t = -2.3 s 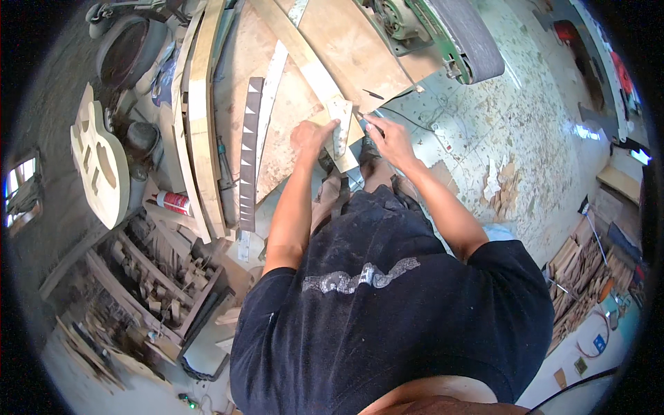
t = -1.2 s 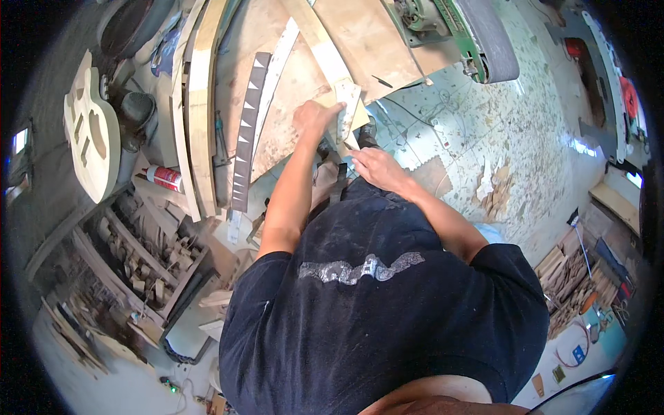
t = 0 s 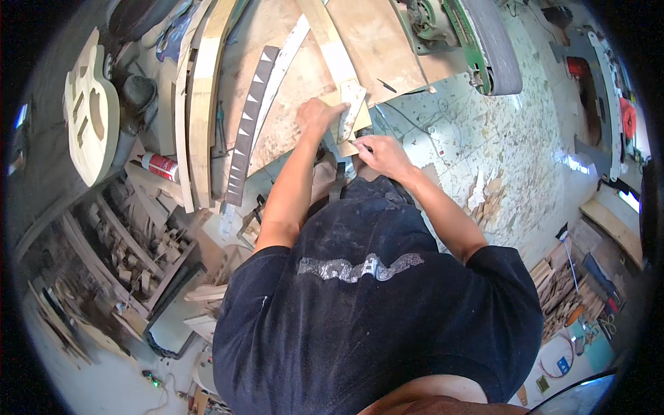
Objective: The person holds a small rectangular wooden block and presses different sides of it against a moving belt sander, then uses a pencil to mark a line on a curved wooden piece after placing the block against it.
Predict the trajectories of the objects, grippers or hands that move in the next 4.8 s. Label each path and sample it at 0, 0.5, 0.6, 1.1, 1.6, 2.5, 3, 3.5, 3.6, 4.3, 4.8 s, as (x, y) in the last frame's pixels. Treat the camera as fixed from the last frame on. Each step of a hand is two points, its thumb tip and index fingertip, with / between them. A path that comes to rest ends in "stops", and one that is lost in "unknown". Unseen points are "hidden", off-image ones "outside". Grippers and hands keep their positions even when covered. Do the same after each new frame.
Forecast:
black marking pen: (361, 145) (352, 154) (352, 151) (341, 129) (340, 124) (369, 85) (337, 93) (337, 76) (337, 70) (357, 142) (355, 151)
right hand: (360, 146)/(359, 143) (348, 155)/(347, 151) (347, 152)/(346, 148) (337, 133)/(341, 132) (339, 128)/(346, 126) (370, 85)/(367, 85) (331, 97)/(342, 100) (331, 74)/(339, 72) (331, 68)/(336, 65) (354, 144)/(351, 138) (340, 150)/(343, 147)

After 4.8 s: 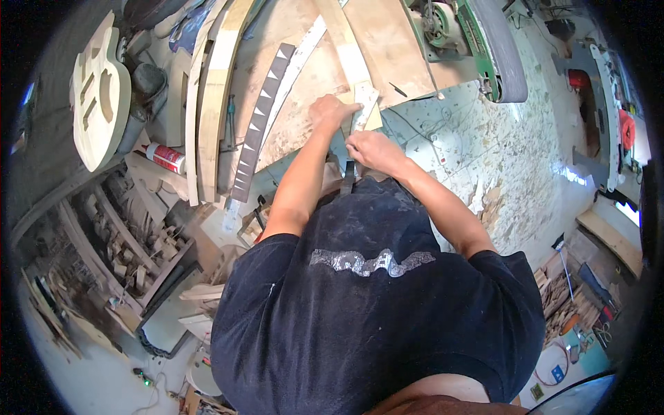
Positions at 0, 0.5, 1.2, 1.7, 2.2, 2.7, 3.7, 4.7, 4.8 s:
black marking pen: (365, 151) (362, 160) (369, 153) hidden hidden hidden hidden (427, 135) (426, 137)
left hand: (361, 110)/(335, 111) (362, 110)/(333, 111) (360, 110)/(333, 113) (363, 109)/(334, 111) (361, 109)/(333, 111) (352, 106)/(322, 108) (353, 109)/(322, 115) (363, 123)/(328, 99) (362, 124)/(331, 98)
right hand: (350, 150)/(353, 147) (359, 164)/(357, 158) (366, 155)/(363, 149) (350, 155)/(354, 153) (346, 167)/(349, 164) (380, 141)/(385, 142) (416, 142)/(415, 141) (422, 132)/(420, 132) (421, 132)/(420, 133)

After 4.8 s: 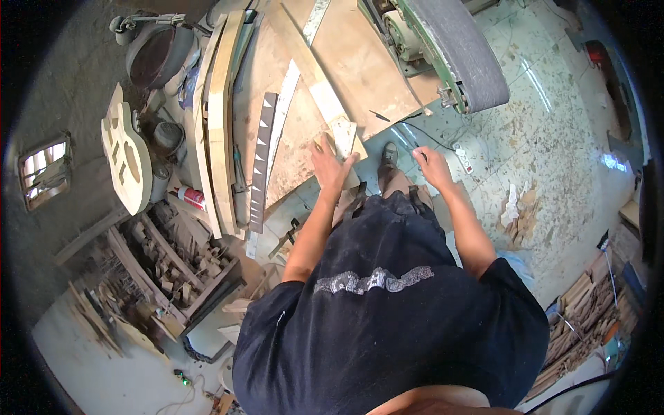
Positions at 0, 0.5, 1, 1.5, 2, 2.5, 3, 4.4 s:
small white headstock template: (343, 137) (283, 142) (286, 154) (284, 156) (284, 156) (284, 156) (284, 156) hidden
black marking pen: (422, 156) (415, 151) (397, 170) (361, 176) (357, 167) (325, 135) hidden hidden
small rectangular wooden block: (350, 174) (350, 174) (350, 174) (321, 163) (290, 175) (235, 209) (235, 209) hidden
left hand: (354, 153)/(320, 133) (298, 150)/(277, 147) (307, 169)/(305, 174) (342, 168)/(344, 167) (323, 166)/(318, 165) (302, 168)/(303, 170) (316, 155)/(311, 129) (284, 154)/(291, 151)
right hand: (415, 152)/(417, 152) (407, 150)/(409, 148) (385, 173)/(389, 162) (352, 183)/(353, 174) (353, 177)/(358, 153) (339, 168)/(339, 147) (378, 130)/(360, 130) (340, 174)/(286, 150)

